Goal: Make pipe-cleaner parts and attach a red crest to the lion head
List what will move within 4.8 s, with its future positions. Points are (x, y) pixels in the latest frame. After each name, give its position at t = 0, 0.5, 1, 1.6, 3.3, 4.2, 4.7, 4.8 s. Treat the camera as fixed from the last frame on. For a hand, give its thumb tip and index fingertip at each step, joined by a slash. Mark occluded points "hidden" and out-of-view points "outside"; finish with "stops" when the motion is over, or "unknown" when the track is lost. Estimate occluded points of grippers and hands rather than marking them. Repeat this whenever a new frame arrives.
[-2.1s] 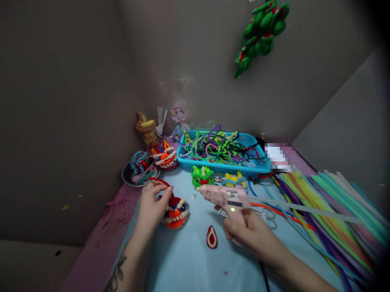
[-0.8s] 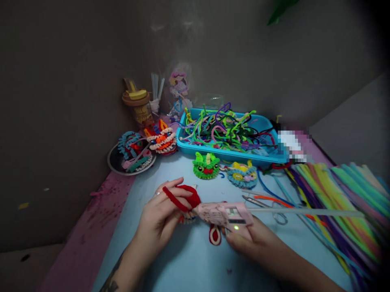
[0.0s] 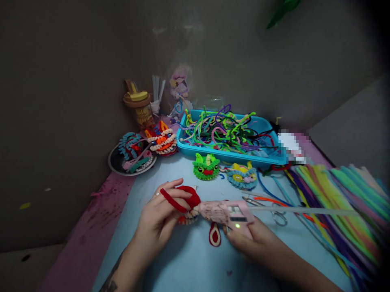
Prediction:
pink hot glue gun: (233, 214) (236, 212) (234, 212) (250, 191) (106, 211) (112, 212) stops
red and orange pipe-cleaner lion head with red stem: (187, 208) (188, 207) (186, 207) (189, 211) (179, 203) stops
left hand: (181, 208)/(191, 213) (179, 206)/(190, 211) (179, 207)/(189, 211) (180, 205)/(188, 207) (80, 259)/(78, 254) (214, 269)/(220, 247) stops
right hand: (223, 230)/(205, 205) (225, 227)/(208, 203) (225, 226)/(209, 200) (239, 204)/(229, 200) (227, 222)/(218, 221) (221, 216)/(215, 220) (219, 220)/(215, 225) (218, 220)/(214, 225)

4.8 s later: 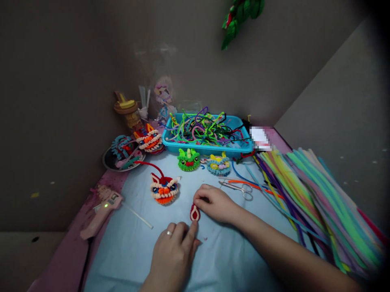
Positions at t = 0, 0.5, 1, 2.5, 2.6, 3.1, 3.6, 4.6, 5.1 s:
red and orange pipe-cleaner lion head with red stem: (165, 190) (165, 190) (165, 190) (172, 204) (172, 203) (167, 207) (166, 212) stops
red and white teardrop pipe-cleaner ear: (194, 213) (195, 214) (196, 213) (180, 190) (180, 189) (178, 196) (179, 199) (180, 206) (178, 205)
left hand: (193, 240)/(197, 222) (193, 238)/(197, 222) (190, 247)/(196, 238) (165, 189)/(172, 196) (166, 189)/(172, 195) (168, 184)/(176, 187) (146, 209)/(144, 202) (170, 228)/(150, 205) (172, 223)/(148, 203)
right hand: (197, 201)/(194, 205) (197, 203)/(194, 206) (200, 201)/(199, 206) (187, 181)/(183, 185) (186, 182)/(183, 186) (182, 186)/(179, 191) (184, 189)/(183, 195) (184, 205)/(179, 198) (180, 201)/(179, 192)

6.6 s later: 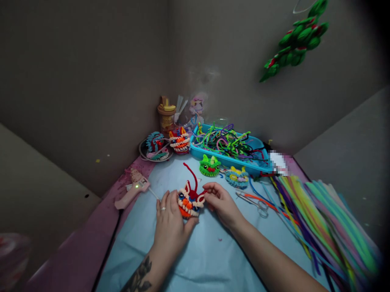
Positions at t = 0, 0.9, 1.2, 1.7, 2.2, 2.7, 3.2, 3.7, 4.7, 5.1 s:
left hand: (193, 217)/(178, 192) (193, 214)/(185, 193) (194, 214)/(185, 192) (195, 216)/(191, 196) (193, 219)/(203, 209) (198, 218)/(203, 205) (200, 218)/(201, 199) (201, 220)/(201, 198) (182, 213)/(183, 203) (183, 213)/(173, 183)
right hand: (203, 194)/(204, 189) (209, 191)/(207, 195) (217, 186)/(207, 189) (213, 194)/(204, 195) (216, 195)/(207, 194) (216, 192)/(203, 189) (214, 191)/(203, 189) (215, 191)/(205, 192) (372, 182)/(325, 199) (237, 231)/(231, 220)

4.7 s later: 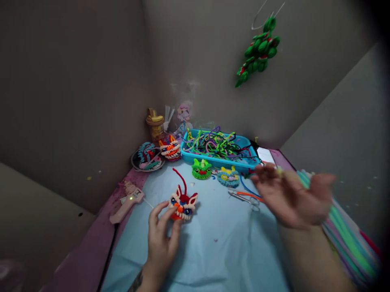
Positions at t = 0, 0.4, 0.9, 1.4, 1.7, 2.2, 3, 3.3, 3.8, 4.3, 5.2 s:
red and orange pipe-cleaner lion head with red stem: (182, 208) (181, 208) (185, 212) (185, 212) (185, 211) (185, 211) (185, 211) (185, 211) (187, 210) (189, 209) (191, 201)
left hand: (175, 220)/(175, 210) (178, 220)/(165, 191) (187, 224)/(172, 197) (178, 223)/(165, 205) (172, 221)/(162, 208) (171, 221)/(164, 211) (171, 223)/(168, 215) (172, 215)/(164, 204) (178, 202)/(163, 183) (178, 203)/(164, 184) (209, 214)/(213, 206)
right hand: (326, 169)/(292, 189) (227, 230)/(222, 220) (204, 200)/(201, 190) (225, 196)/(221, 203) (229, 202)/(227, 205) (228, 204)/(228, 198) (241, 198)/(236, 189) (227, 195)/(225, 194) (197, 194)/(193, 193) (220, 170)/(217, 172) (219, 199)/(225, 198)

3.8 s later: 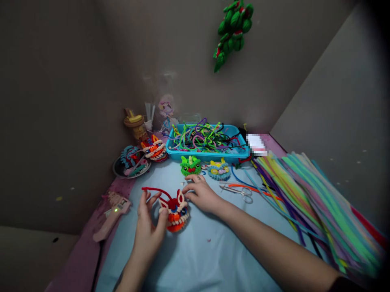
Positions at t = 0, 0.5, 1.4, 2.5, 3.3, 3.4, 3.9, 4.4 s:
left hand: (164, 209)/(147, 190) (164, 210)/(146, 192) (195, 219)/(199, 210) (198, 228)/(202, 226) (192, 233)/(196, 231) (196, 234)/(200, 231) (203, 240)/(208, 238) (204, 238)/(202, 249)
right hand: (186, 195)/(182, 195) (205, 168)/(203, 170) (205, 201)/(211, 200) (213, 228)/(215, 204) (205, 220)/(210, 212) (205, 225)/(210, 214) (207, 228)/(210, 217) (204, 234)/(207, 221)

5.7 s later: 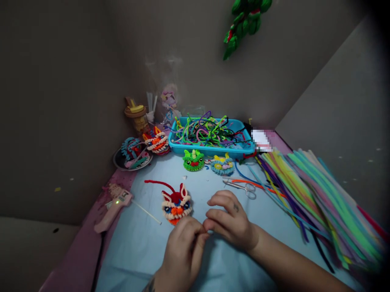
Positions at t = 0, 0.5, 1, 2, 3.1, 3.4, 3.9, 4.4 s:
red and orange pipe-cleaner lion head with red stem: (177, 208) (177, 208) (177, 208) (184, 201) (182, 207) stops
left hand: (201, 234)/(205, 240) (200, 246)/(201, 255) (126, 197)/(130, 206) (178, 204)/(163, 175) (180, 208)/(181, 210) (179, 207)/(179, 210) (178, 209)/(178, 210) (181, 208)/(180, 211)
right hand: (206, 226)/(207, 220) (201, 232)/(206, 233) (204, 178)/(203, 183) (190, 192)/(187, 179) (187, 196)/(188, 185) (186, 199)/(188, 187) (187, 200)/(189, 190) (186, 200)/(189, 190)

